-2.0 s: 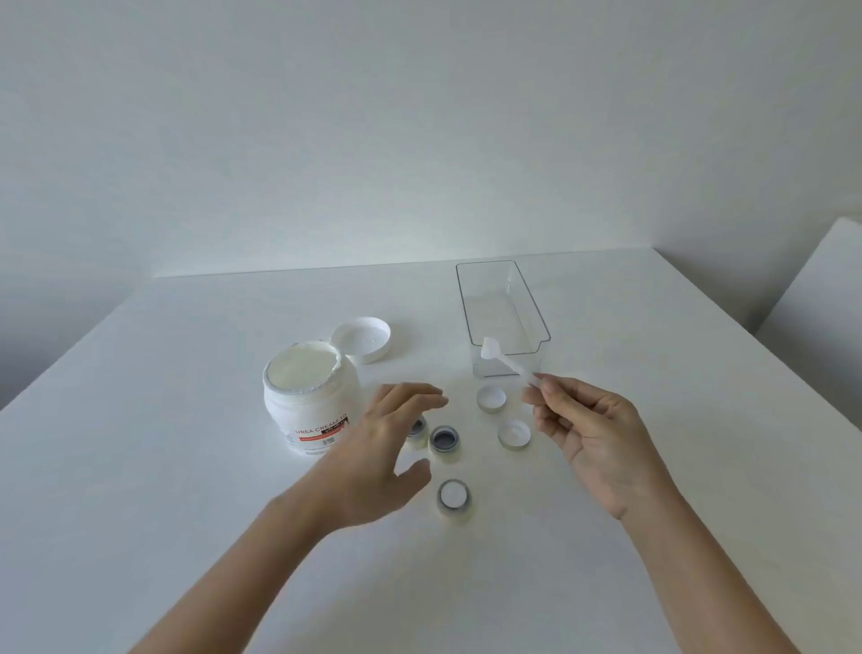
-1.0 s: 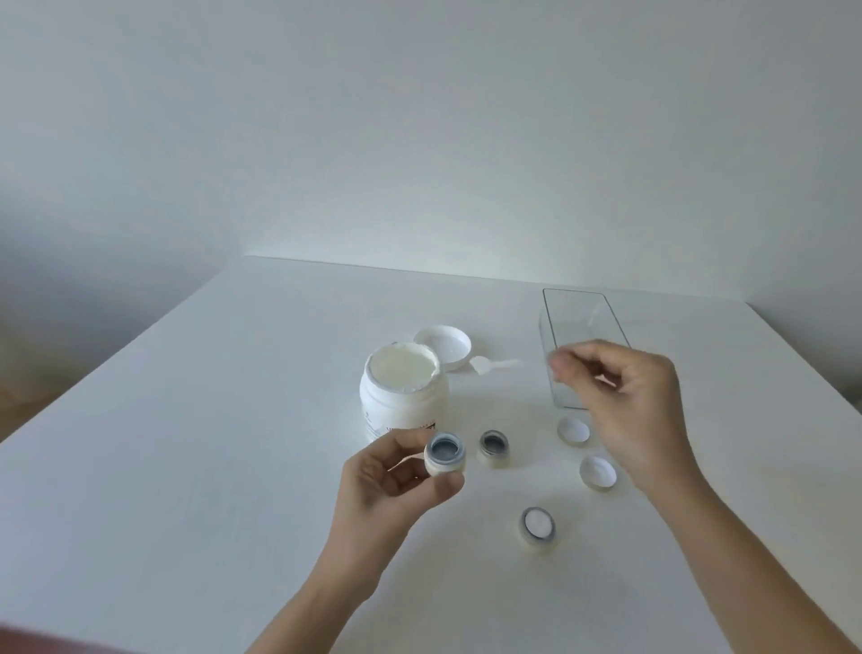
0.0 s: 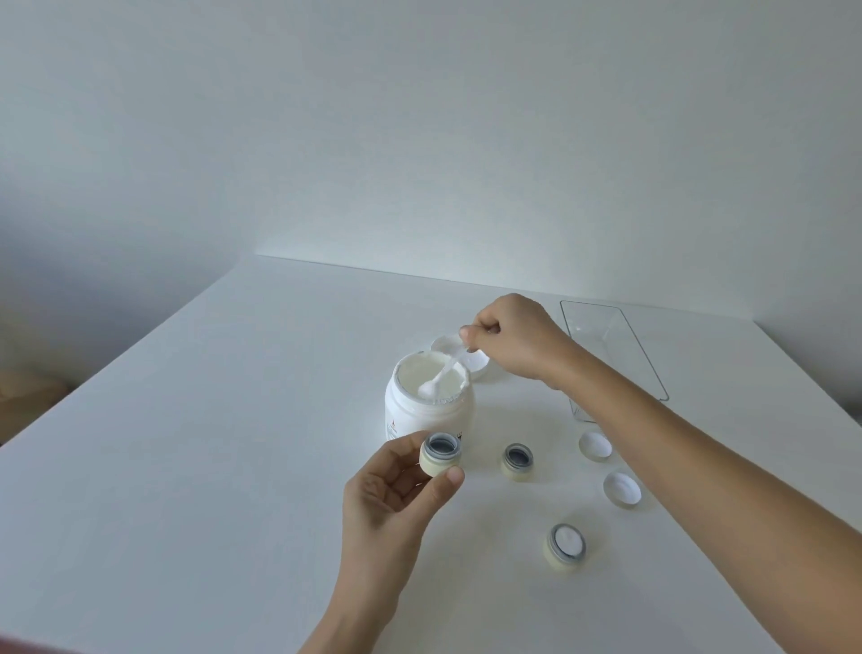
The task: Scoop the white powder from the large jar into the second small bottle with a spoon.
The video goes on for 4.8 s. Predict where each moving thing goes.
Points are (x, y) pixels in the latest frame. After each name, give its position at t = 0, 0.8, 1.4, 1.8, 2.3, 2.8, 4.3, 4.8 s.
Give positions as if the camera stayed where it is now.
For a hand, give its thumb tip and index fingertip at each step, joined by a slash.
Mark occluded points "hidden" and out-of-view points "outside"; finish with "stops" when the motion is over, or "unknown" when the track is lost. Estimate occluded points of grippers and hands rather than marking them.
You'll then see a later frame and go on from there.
small white plastic spoon: (447, 368) (457, 406) (473, 439) (471, 354) (446, 374) (464, 357) (473, 446) (491, 371)
left hand: (458, 475)/(447, 440) (447, 464)/(432, 427) (443, 465)/(436, 429) (450, 469)/(438, 430) (453, 473)/(436, 428) (451, 475)/(434, 430) (452, 472)/(438, 437) (451, 475)/(438, 439)
right hand: (465, 325)/(484, 346) (480, 359)/(489, 384) (530, 428)/(512, 422) (495, 334)/(496, 347) (442, 339)/(455, 363) (492, 328)/(487, 352) (521, 435)/(511, 429) (532, 348)/(530, 360)

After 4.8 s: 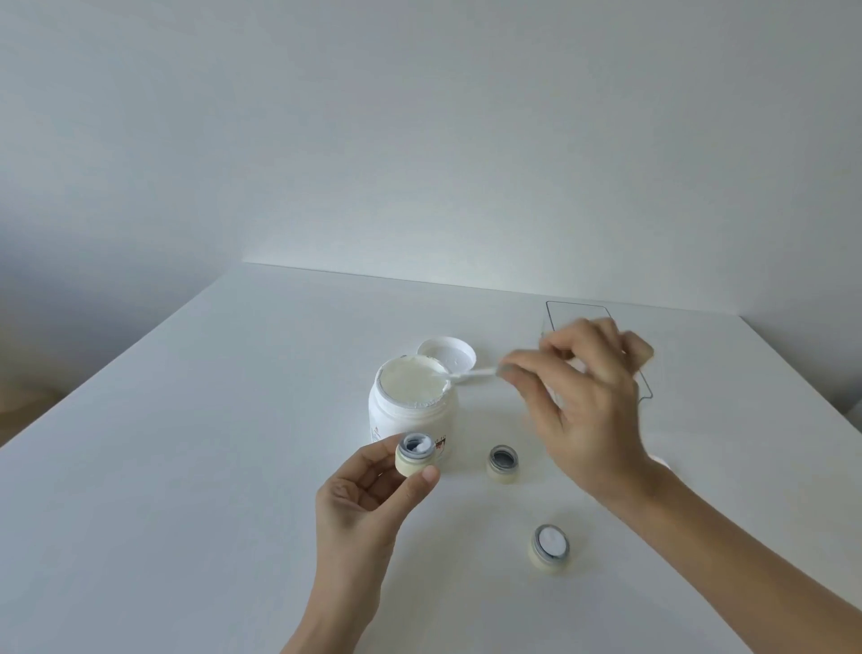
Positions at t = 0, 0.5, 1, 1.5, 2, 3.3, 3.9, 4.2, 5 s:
small white plastic spoon: (470, 373) (422, 375) (433, 374) (447, 372) (468, 420) (471, 408) (462, 431) (479, 384) (430, 376)
right hand: (509, 350)/(508, 362) (411, 345)/(421, 360) (460, 332)/(471, 367) (473, 337)/(472, 368) (489, 367)/(499, 405) (521, 383)/(514, 390) (493, 397)/(497, 437) (515, 353)/(511, 386) (451, 329)/(470, 361)

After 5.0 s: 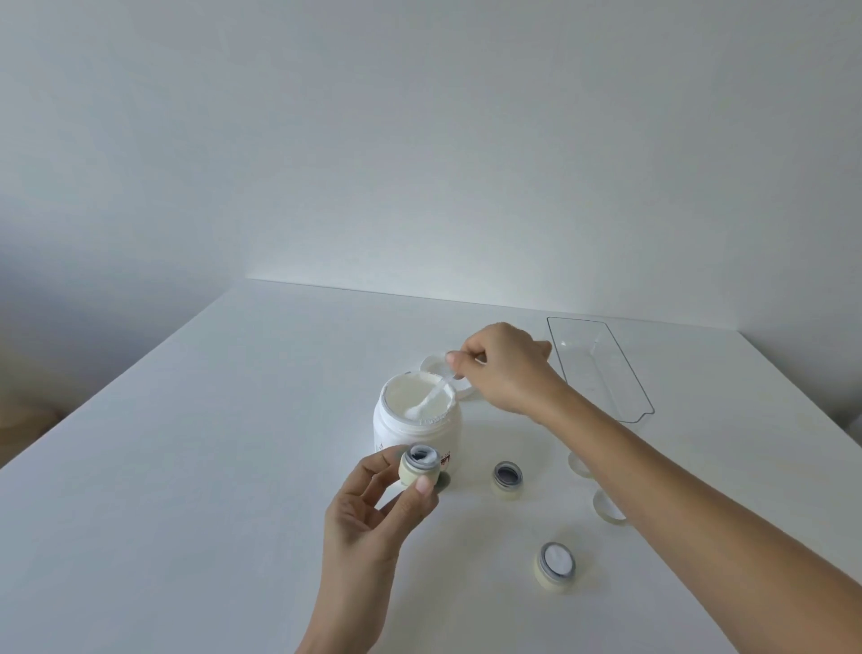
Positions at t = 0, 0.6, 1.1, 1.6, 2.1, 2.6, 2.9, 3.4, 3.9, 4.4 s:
small white plastic spoon: (434, 392) (450, 390) (466, 417) (449, 450) (466, 452) (430, 397) (435, 397) (455, 379) (448, 426) (470, 413)
left hand: (431, 488)/(421, 453) (429, 489)/(419, 446) (430, 490)/(422, 445) (424, 486)/(429, 458) (420, 482)/(425, 456) (432, 496)/(414, 456) (429, 487)/(421, 456) (440, 504)/(422, 459) (432, 497)/(420, 457) (430, 495)/(427, 459)
right hand: (454, 346)/(473, 377) (474, 358)/(474, 386) (497, 372)/(501, 409) (488, 422)/(484, 429) (521, 434)/(515, 432) (423, 368)/(433, 376) (429, 365)/(453, 394) (487, 352)/(489, 381) (473, 389)/(474, 423) (504, 375)/(499, 410)

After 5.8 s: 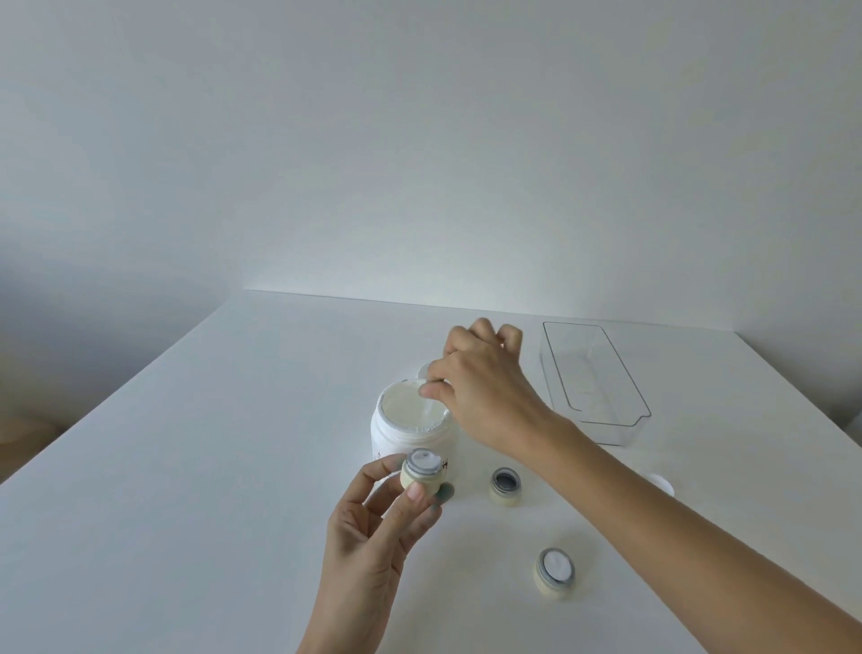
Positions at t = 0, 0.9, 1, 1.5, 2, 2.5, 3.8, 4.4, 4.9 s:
small white plastic spoon: (430, 407) (446, 414) (445, 430) (461, 402) (438, 421) (468, 399) (471, 427) (471, 388) (457, 428)
small cream bottle with silver rim: (423, 471) (415, 467) (416, 469) (415, 466) (403, 463) (405, 464) (432, 480) (417, 469) (422, 473)
left hand: (422, 489)/(418, 463) (423, 503)/(414, 463) (427, 502)/(414, 461) (418, 497)/(414, 464) (399, 486)/(406, 468) (412, 478)/(406, 467) (428, 495)/(451, 474) (414, 488)/(434, 473) (405, 486)/(439, 473)
right hand: (416, 377)/(429, 388) (470, 378)/(470, 410) (469, 389)/(473, 423) (493, 366)/(488, 400) (469, 410)/(465, 413) (506, 365)/(503, 381) (498, 381)/(499, 406) (505, 348)/(525, 360) (483, 377)/(495, 408)

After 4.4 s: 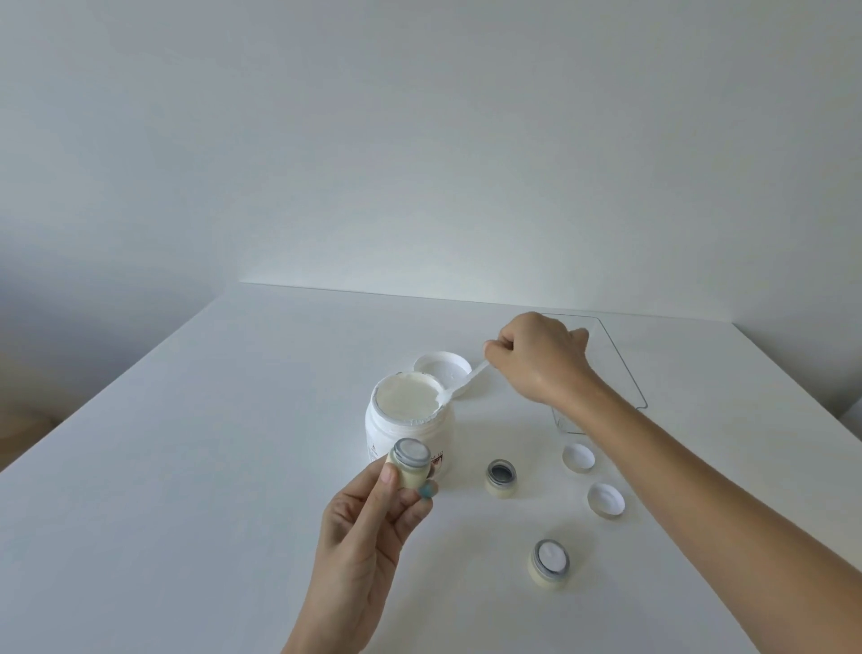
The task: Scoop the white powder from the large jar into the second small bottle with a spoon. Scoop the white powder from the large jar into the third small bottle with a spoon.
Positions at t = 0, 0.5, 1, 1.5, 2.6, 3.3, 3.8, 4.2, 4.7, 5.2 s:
small white plastic spoon: (466, 380) (450, 421) (447, 416) (453, 440) (463, 396) (513, 387) (589, 414) (580, 419) (594, 398) (596, 412)
small cream bottle with silver rim: (409, 463) (415, 466) (418, 468) (417, 467) (417, 461) (437, 482) (515, 547) (509, 554) stops
small cream bottle with silver rim: (501, 477) (501, 477) (501, 477) (501, 477) (501, 477) (501, 477) (501, 477) (501, 477) (501, 477) (493, 493)
left hand: (406, 482)/(428, 466) (398, 479)/(433, 466) (417, 481)/(435, 458) (409, 477)/(438, 465) (423, 491)/(423, 443) (447, 521)/(435, 481) (530, 583)/(505, 510) (525, 593)/(506, 510) (485, 489)/(497, 428) (499, 509)/(491, 443)
right hand: (500, 340)/(520, 351) (476, 369)/(489, 400) (474, 373)/(483, 407) (479, 390)/(497, 428) (497, 363)/(525, 392) (552, 369)/(568, 401) (618, 403)/(623, 441) (619, 419)/(606, 430) (638, 422)/(614, 413) (628, 432)/(607, 415)

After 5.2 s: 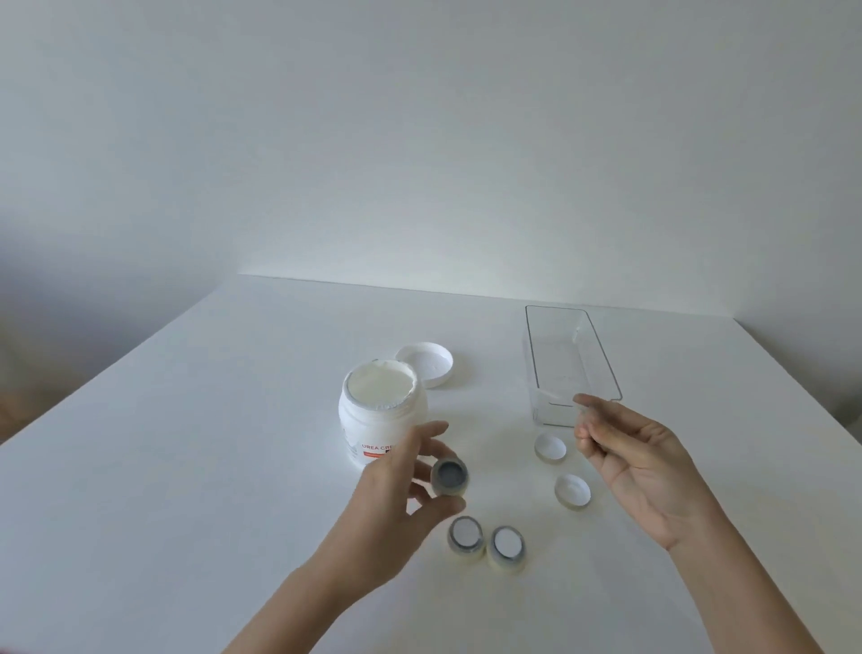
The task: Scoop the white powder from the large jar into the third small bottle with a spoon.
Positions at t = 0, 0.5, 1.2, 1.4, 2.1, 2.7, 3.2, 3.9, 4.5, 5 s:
small white plastic spoon: (559, 401) (431, 381) (398, 384) (405, 372) (399, 354) (401, 369) (412, 428) (393, 381) (417, 362) (421, 406)
small cream bottle with silver rim: (450, 477) (376, 494) (371, 496) (361, 476) (357, 380) (367, 404) (369, 433) (379, 485) (381, 474) (383, 448)
left hand: (457, 494)/(450, 428) (397, 529)/(384, 491) (395, 531)/(375, 490) (385, 511)/(368, 470) (383, 400)/(359, 368) (392, 424)/(371, 397) (394, 454)/(381, 423) (404, 526)/(389, 475) (407, 512)/(387, 470) (409, 473)/(388, 439)
right hand: (589, 421)/(571, 404) (465, 367)/(458, 367) (395, 358)/(426, 369) (426, 341)/(445, 363) (420, 319)/(422, 346) (431, 330)/(435, 355) (473, 415)/(454, 415) (389, 350)/(406, 365) (437, 339)/(437, 359) (440, 372)/(445, 401)

